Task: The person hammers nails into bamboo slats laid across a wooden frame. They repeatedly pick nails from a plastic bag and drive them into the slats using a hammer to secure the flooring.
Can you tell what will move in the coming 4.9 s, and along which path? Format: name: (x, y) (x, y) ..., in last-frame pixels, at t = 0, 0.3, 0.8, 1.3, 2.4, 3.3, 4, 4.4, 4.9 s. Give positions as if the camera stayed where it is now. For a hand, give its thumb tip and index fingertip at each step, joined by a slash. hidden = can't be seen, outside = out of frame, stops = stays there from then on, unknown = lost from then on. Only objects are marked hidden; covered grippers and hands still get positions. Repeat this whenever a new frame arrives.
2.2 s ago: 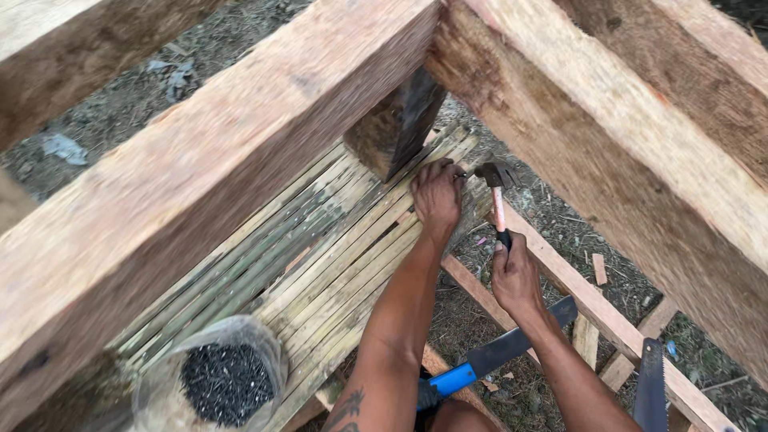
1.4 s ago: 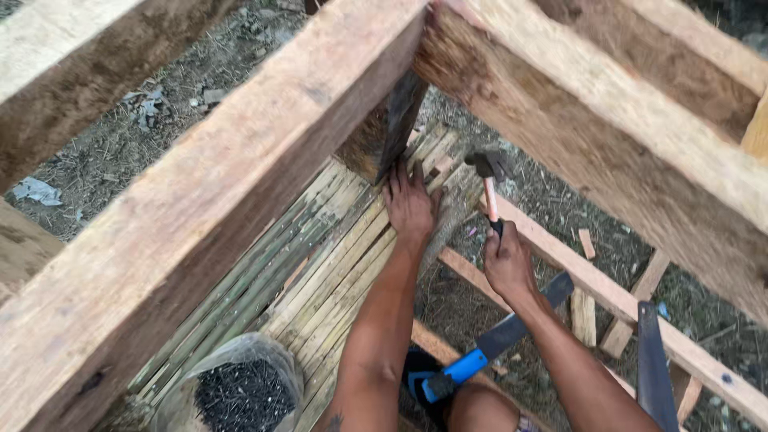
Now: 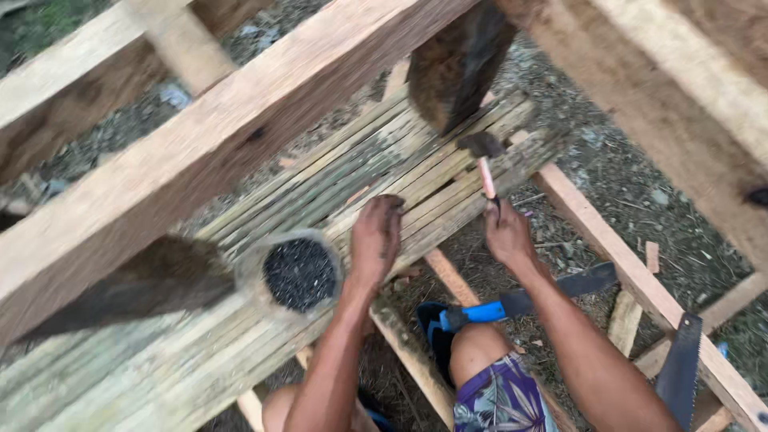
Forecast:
claw hammer with pink and black handle: (485, 172) (407, 242) (433, 240) (480, 214) (472, 187) (401, 244) (429, 236) (428, 232) (410, 226)
left hand: (398, 212)/(400, 204) (327, 277)/(319, 274) (310, 272)/(308, 270) (436, 187)/(436, 182) (426, 189)/(425, 153) (318, 274)/(322, 276) (375, 228)/(375, 220) (387, 220)/(381, 217) (370, 227)/(367, 206)
right hand: (491, 205)/(492, 203) (427, 267)/(432, 262) (448, 265)/(455, 265) (489, 248)/(495, 248) (481, 225)/(486, 230) (420, 264)/(429, 259) (444, 262)/(454, 260) (434, 258)/(440, 256) (429, 253)/(436, 251)

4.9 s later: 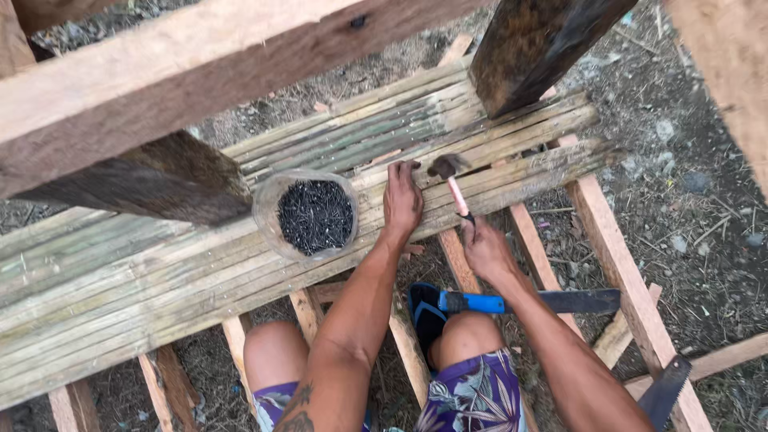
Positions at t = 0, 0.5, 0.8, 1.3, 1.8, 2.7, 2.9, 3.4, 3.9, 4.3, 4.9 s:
claw hammer with pink and black handle: (456, 192) (514, 172) (464, 190) (459, 206) (463, 206) (475, 201) (551, 184) (628, 173) (616, 179) (591, 172) (563, 145)
small dark nail: hidden hidden hidden hidden hidden (369, 201) (490, 165) (585, 140) hidden hidden hidden
left hand: (411, 184)/(415, 160) (409, 187)/(406, 156) (406, 202)/(404, 172) (340, 225)/(332, 218) (346, 219)/(339, 214) (371, 196)/(368, 189) (488, 176)/(492, 161) (578, 153)/(579, 147) (573, 158)/(565, 131) (556, 160)/(551, 125) (555, 167)/(548, 135)
right hand: (469, 224)/(475, 225) (498, 224)/(496, 231) (474, 226)/(483, 231) (469, 229)/(479, 232) (467, 232)/(477, 236) (482, 231)/(489, 235) (543, 226)/(546, 223) (615, 206)/(615, 211) (608, 211)/(606, 222) (576, 204)/(581, 208) (577, 176)/(578, 170)

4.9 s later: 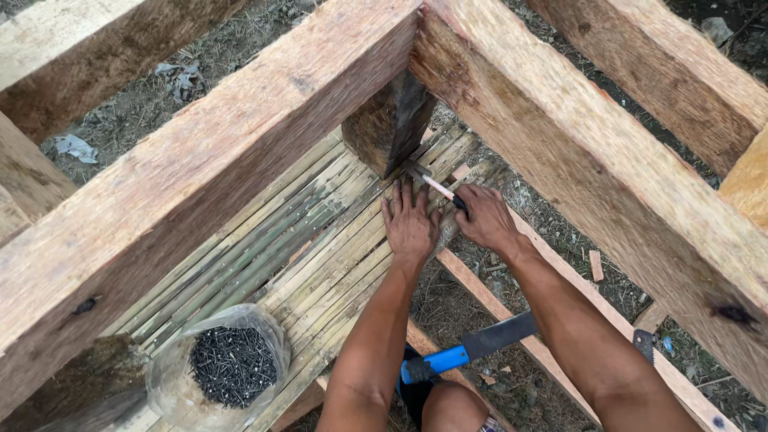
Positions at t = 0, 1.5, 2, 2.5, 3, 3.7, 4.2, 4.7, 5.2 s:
claw hammer with pink and black handle: (438, 187) (497, 206) (460, 216) (372, 294) (385, 285) (392, 292) (387, 291) (372, 284) (385, 247)
left hand: (440, 209)/(423, 181) (429, 205)/(417, 174) (392, 234)/(385, 218) (276, 345)/(265, 341) (254, 352)/(245, 345) (223, 357)/(219, 347) (331, 280)/(328, 274) (337, 276)/(329, 264) (321, 283)/(310, 247)
right hand: (461, 212)/(461, 204) (486, 224)/(494, 208) (465, 242)/(468, 250) (393, 319)/(402, 310) (400, 314)/(411, 307) (407, 320)/(415, 311) (409, 317)/(418, 309) (398, 313)/(407, 313) (393, 295)/(397, 285)

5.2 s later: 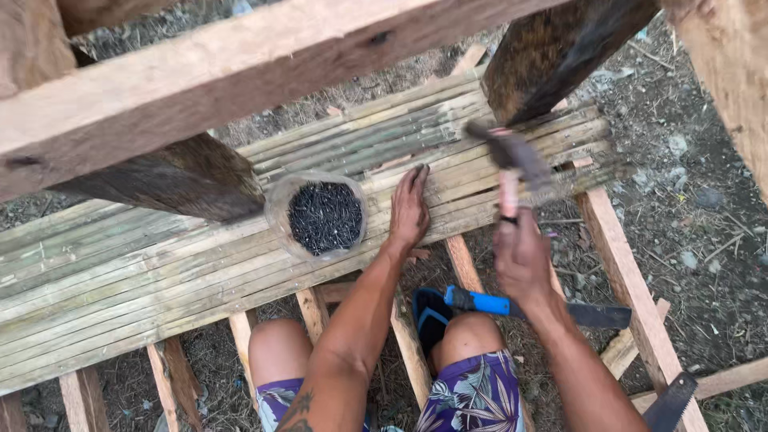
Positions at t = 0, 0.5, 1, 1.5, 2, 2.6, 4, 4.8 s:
claw hammer with pink and black handle: (509, 186) (512, 225) (479, 218) (530, 216) (536, 202) (598, 206) (452, 245) (598, 222)
small dark nail: hidden hidden hidden (476, 188) (508, 172) hidden hidden hidden
left hand: (418, 206)/(425, 170) (364, 213)/(374, 205) (350, 216)/(345, 214) (478, 190)/(475, 182) (503, 182)/(503, 172) (458, 249)/(456, 211) (357, 249)/(360, 245) (563, 196)/(570, 184)
right hand: (499, 229)/(502, 224) (497, 243)/(500, 229) (485, 249)/(494, 249) (530, 249)/(536, 244) (543, 238)/(543, 245) (563, 226)/(561, 224) (464, 273)/(470, 269) (594, 263)/(593, 265)

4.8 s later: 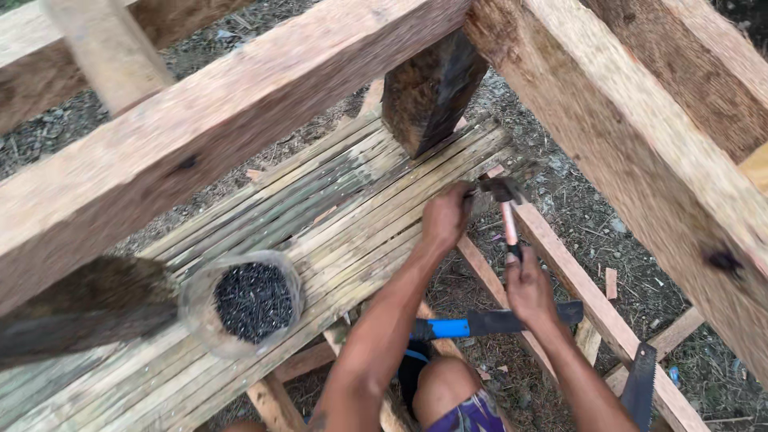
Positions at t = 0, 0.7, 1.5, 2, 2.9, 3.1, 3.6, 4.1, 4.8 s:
claw hammer with pink and black handle: (506, 217) (533, 198) (529, 201) (530, 196) (537, 170) (519, 180) (418, 244) (432, 260) (489, 231)
small dark nail: (472, 191) (496, 179) hidden hidden hidden hidden hidden hidden hidden
left hand: (467, 202)/(471, 189) (497, 182)/(497, 176) (486, 196)/(471, 159) (472, 187)/(470, 156) (468, 187)/(464, 158) (455, 188)/(455, 163) (278, 277)/(278, 274) (261, 296)/(256, 290) (435, 204)/(432, 195)
right hand: (511, 258)/(513, 259) (529, 226)/(532, 226) (497, 203)/(515, 196) (496, 199)/(511, 194) (523, 195)/(520, 195) (514, 208)/(514, 214) (433, 266)/(442, 267) (444, 281)/(451, 284) (489, 266)/(490, 267)

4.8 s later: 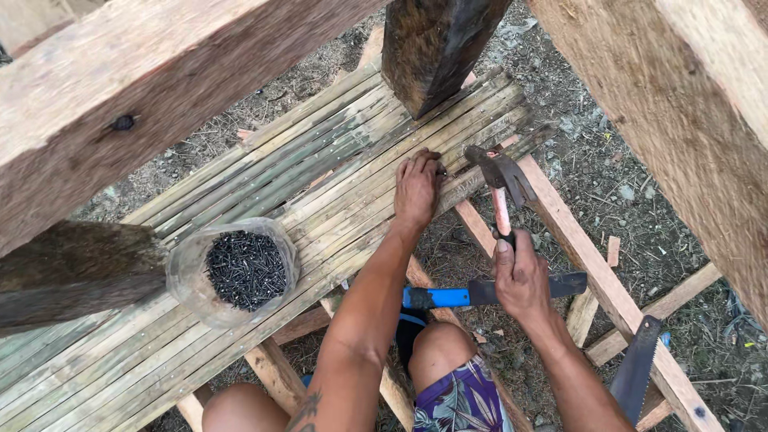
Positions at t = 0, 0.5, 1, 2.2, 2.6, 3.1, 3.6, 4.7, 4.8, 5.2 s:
claw hammer with pink and black handle: (500, 204) (504, 225) (490, 172) (400, 241) (415, 239) (419, 235) (440, 241) (429, 222) (423, 216) (412, 218)
small dark nail: hidden hidden hidden hidden (275, 262) (369, 213) hidden hidden hidden hidden
left hand: (442, 175)/(440, 167) (434, 190)/(418, 156) (417, 203)/(410, 173) (295, 264)/(297, 261) (282, 272)/(277, 265) (375, 222)/(369, 208) (366, 231)/(351, 205) (335, 267)/(335, 252) (293, 258)/(293, 247) (272, 267)/(275, 264)
right hand: (499, 242)/(499, 242) (489, 238)/(497, 228) (484, 223)/(483, 219) (424, 264)/(436, 258) (429, 266)/(439, 261) (434, 270)/(434, 266) (431, 259)/(430, 256) (438, 242)/(451, 240) (437, 246)/(450, 242) (425, 244)/(438, 239)

